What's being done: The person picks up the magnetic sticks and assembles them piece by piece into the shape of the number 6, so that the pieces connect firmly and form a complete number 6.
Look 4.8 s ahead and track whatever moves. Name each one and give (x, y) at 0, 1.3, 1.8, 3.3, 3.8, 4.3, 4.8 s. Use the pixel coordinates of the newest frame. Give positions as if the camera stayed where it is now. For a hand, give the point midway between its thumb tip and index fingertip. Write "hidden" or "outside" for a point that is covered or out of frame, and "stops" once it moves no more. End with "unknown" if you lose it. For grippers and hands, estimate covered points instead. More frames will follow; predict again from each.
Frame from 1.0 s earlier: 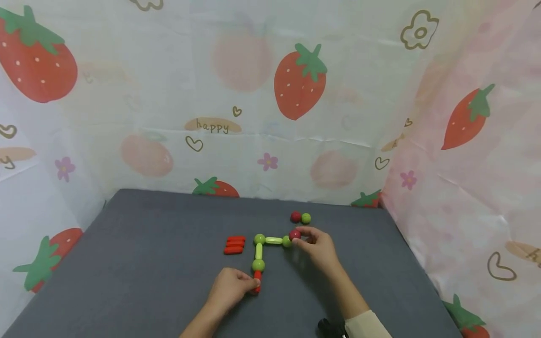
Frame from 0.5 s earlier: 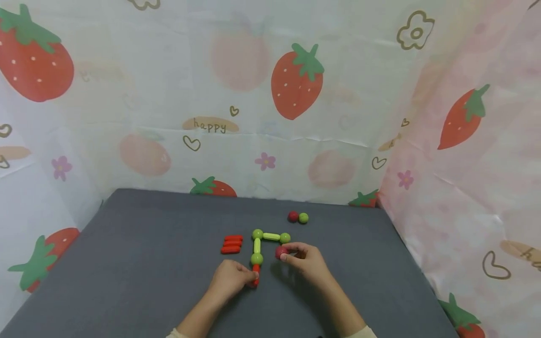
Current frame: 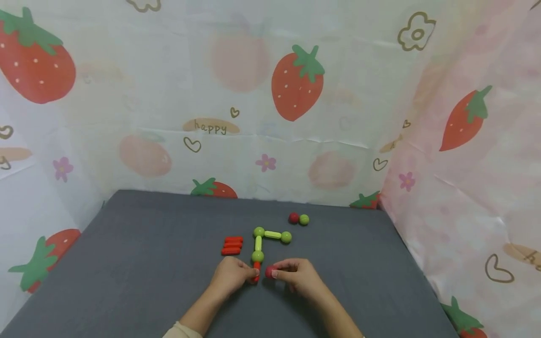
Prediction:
red magnetic ball: (271, 272) (258, 286) stops
red magnetic stick: (231, 252) (231, 252) hidden (231, 252) (230, 256) (231, 274) (241, 295)
left hand: (254, 268) (256, 266) (248, 256) (227, 247) (227, 251) (228, 268) (237, 286)
right hand: (268, 263) (257, 275) stops

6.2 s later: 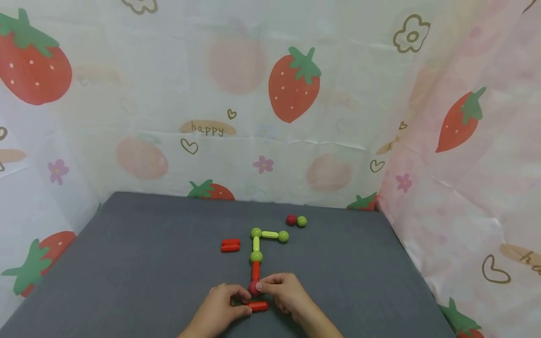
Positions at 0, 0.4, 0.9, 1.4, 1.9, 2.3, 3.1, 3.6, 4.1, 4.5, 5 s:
red magnetic stick: (258, 306) (257, 306) (257, 306) (257, 306) (256, 307) (256, 308) (265, 282) (269, 263) (274, 260) (271, 260) (270, 261)
left hand: (251, 296) (249, 284) stops
right hand: (254, 277) (253, 277) (251, 279) (257, 287) (258, 297) (258, 298) (265, 274) (269, 257) stops

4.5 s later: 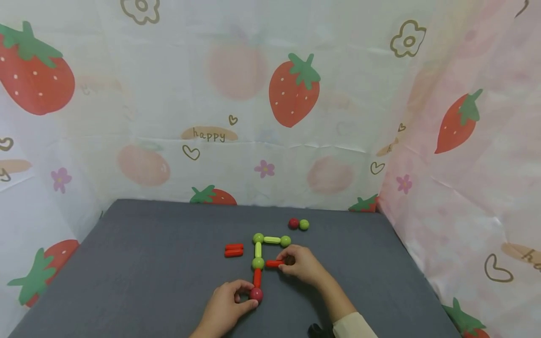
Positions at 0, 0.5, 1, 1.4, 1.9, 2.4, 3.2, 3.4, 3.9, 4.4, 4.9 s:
red magnetic stick: (234, 247) (234, 247) (234, 247) (234, 247) (234, 247) (234, 247) (234, 247) (234, 247) (239, 241) (253, 245) (268, 259)
right hand: (275, 257) (273, 258) (272, 259) (273, 260) (267, 245) (244, 232) (236, 240) (235, 240) (241, 235) (254, 239) (268, 254)

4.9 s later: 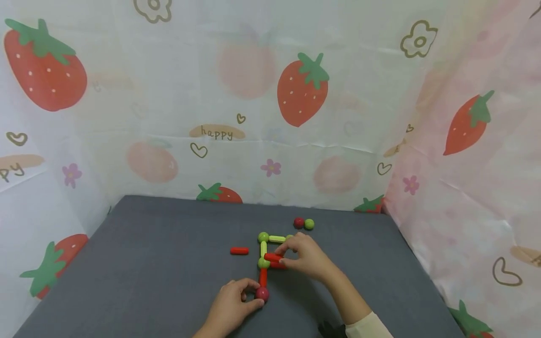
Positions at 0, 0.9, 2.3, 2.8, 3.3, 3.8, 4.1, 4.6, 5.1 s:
red magnetic stick: (274, 257) (281, 287) (278, 297) stops
left hand: (260, 287) (260, 287) (261, 285) (263, 264) (274, 255) stops
right hand: (274, 252) (279, 278) (278, 287) (278, 286) (278, 286) (279, 287) (281, 279) (294, 228) (296, 214)

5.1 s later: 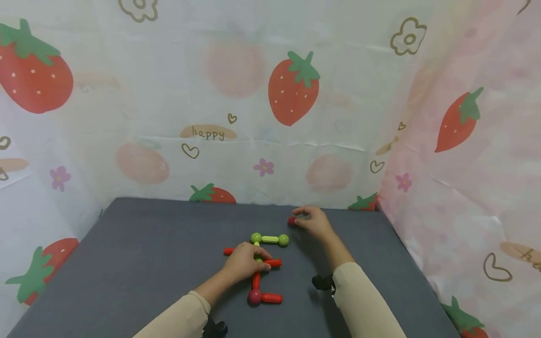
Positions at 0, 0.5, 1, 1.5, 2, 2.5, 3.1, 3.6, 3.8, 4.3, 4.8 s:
red magnetic ball: (292, 222) (292, 222) (292, 222) (294, 219) (293, 229) (293, 247) (288, 262) stops
left hand: (270, 257) (269, 257) (269, 258) (269, 258) (269, 258) (269, 257) (270, 257) (269, 258) (269, 257) (265, 253) (245, 244)
right hand: (290, 213) (289, 216) (287, 216) (287, 214) (288, 224) (288, 241) (283, 254) stops

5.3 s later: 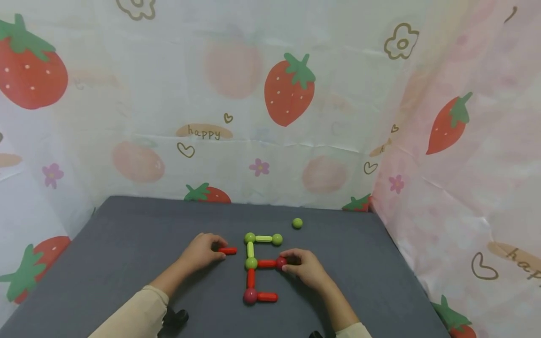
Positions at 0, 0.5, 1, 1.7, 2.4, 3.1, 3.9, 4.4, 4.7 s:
red magnetic stick: (227, 251) (227, 251) (245, 254) (266, 274) (269, 279) stops
left hand: (227, 245) (227, 245) (242, 249) (263, 266) (265, 273) (265, 260) stops
right hand: (277, 255) (277, 255) (277, 254) (277, 255) (276, 254) (277, 255) (278, 252) (268, 264) (266, 269)

